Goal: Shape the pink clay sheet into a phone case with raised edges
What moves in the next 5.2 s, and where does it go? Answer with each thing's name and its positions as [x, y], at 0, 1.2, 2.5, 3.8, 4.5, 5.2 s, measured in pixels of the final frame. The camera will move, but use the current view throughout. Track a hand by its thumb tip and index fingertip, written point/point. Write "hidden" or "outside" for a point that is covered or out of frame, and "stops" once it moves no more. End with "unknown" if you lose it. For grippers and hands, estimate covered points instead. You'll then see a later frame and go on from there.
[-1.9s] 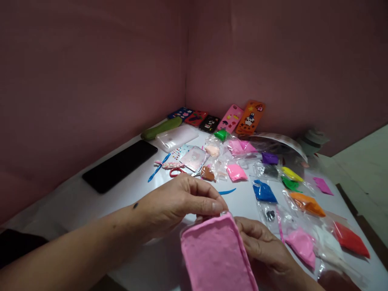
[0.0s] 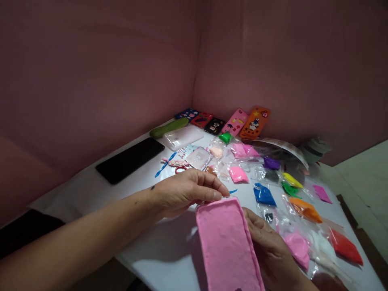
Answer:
pink clay phone case: [229, 252] [228, 250] [229, 256] [230, 251] [242, 254] [251, 254]
left hand: [228, 198]/[231, 200] [226, 207]/[233, 208] [231, 195]/[227, 209] [235, 195]/[226, 201] [242, 191]/[229, 203] [243, 202]/[235, 206]
right hand: [240, 222]/[233, 219] [257, 209]/[237, 202] [253, 223]/[243, 215] [253, 223]/[241, 201] [258, 216]/[257, 212] [256, 214]/[242, 203]

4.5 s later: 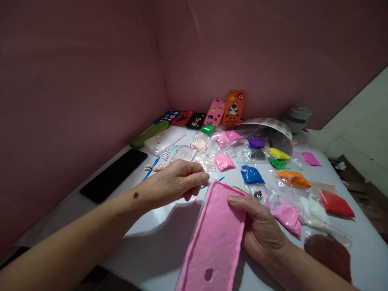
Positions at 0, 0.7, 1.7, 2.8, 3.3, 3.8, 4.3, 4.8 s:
pink clay phone case: [215, 238] [225, 236] [224, 237] [223, 231] [222, 221] stops
left hand: [212, 178]/[200, 193] [215, 188]/[210, 195] [210, 193]/[211, 199] [210, 201]/[209, 205] [210, 194]/[208, 198] [211, 205]/[209, 208] [209, 217]/[207, 218] [207, 222]/[207, 222]
right hand: [229, 198]/[230, 195] [228, 197]/[216, 190] [226, 198]/[210, 192] [224, 201]/[206, 192] [222, 207]/[202, 191] [223, 203]/[204, 185] [226, 201]/[216, 191] [225, 201]/[216, 194]

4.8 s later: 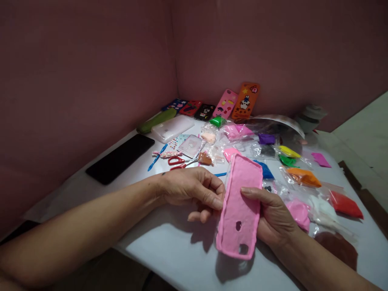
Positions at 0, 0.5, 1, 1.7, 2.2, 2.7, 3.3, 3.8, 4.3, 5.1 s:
pink clay phone case: [239, 207] [239, 205] [246, 184] [246, 184] [250, 180] [250, 180] [242, 186] [240, 188] [237, 190] [237, 198]
left hand: [224, 209]/[223, 209] [223, 208]/[220, 207] [220, 185]/[220, 191] [219, 194]/[220, 196] [221, 180]/[220, 189] [224, 193]/[220, 194] [226, 181]/[220, 186] [225, 175]/[214, 188] [226, 170]/[220, 178] [226, 175]/[219, 184]
right hand: [241, 191]/[230, 183] [242, 192]/[223, 185] [241, 183]/[236, 166] [243, 183]/[235, 168] [240, 185]/[239, 178] [236, 185]/[234, 180] [232, 193]/[228, 185] [230, 196]/[224, 180] [227, 202]/[219, 181] [238, 190]/[228, 173]

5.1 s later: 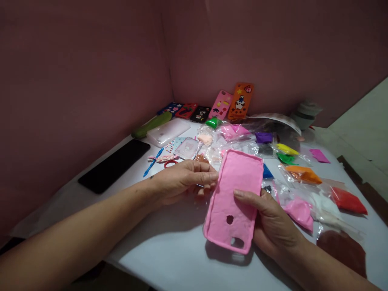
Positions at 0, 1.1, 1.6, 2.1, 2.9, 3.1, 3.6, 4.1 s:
pink clay phone case: [235, 200] [232, 202] [230, 210] [228, 214] [234, 202] [229, 194] [225, 189] [219, 183]
left hand: [222, 177]/[215, 186] [224, 188]/[215, 191] [217, 165]/[213, 175] [213, 160]/[211, 173] [222, 193]/[217, 194] [220, 186]/[216, 186] [215, 180]/[216, 178] [210, 177]/[213, 173]
right hand: [235, 192]/[225, 174] [232, 194]/[222, 182] [228, 204]/[217, 195] [224, 210]/[216, 206] [233, 193]/[226, 182] [240, 185]/[234, 181] [235, 192]/[230, 177] [243, 179]/[236, 171]

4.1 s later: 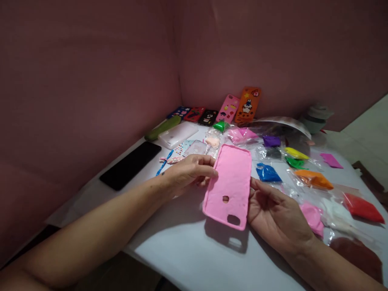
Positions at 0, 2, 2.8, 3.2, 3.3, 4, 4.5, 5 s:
pink clay phone case: [229, 184] [292, 177] [271, 176] [274, 172] [273, 171] [276, 174] [278, 174] [278, 179]
blue plastic sculpting knife: hidden hidden [227, 176] [231, 193] [234, 198] [237, 204] [239, 203] [241, 204]
left hand: [220, 178]/[222, 174] [238, 168]/[234, 162] [250, 189]/[246, 187] [247, 194]/[256, 200] [248, 196]/[258, 205] [256, 201]/[260, 212] [256, 200]/[263, 210] [255, 205]/[267, 213]
right hand: [252, 180]/[245, 173] [335, 177]/[328, 166] [283, 188]/[277, 172] [281, 196]/[283, 177] [279, 198]/[278, 179] [274, 202]/[274, 187] [278, 203]/[275, 195] [272, 208]/[270, 199]

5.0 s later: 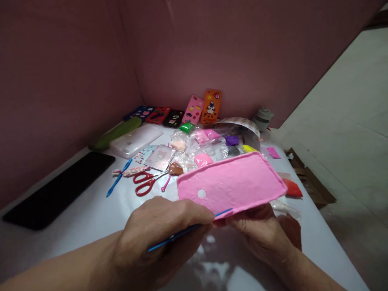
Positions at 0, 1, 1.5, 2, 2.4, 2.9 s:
pink clay phone case: [230, 187] hidden hidden hidden [240, 192] [241, 191]
blue plastic sculpting knife: [191, 229] [195, 234] [198, 239] [182, 217] [185, 218] [187, 218]
left hand: [204, 226]/[215, 232] [208, 229]/[218, 235] [209, 235]/[218, 244] [193, 220]/[206, 227] [195, 215]/[205, 224] [196, 215]/[205, 223]

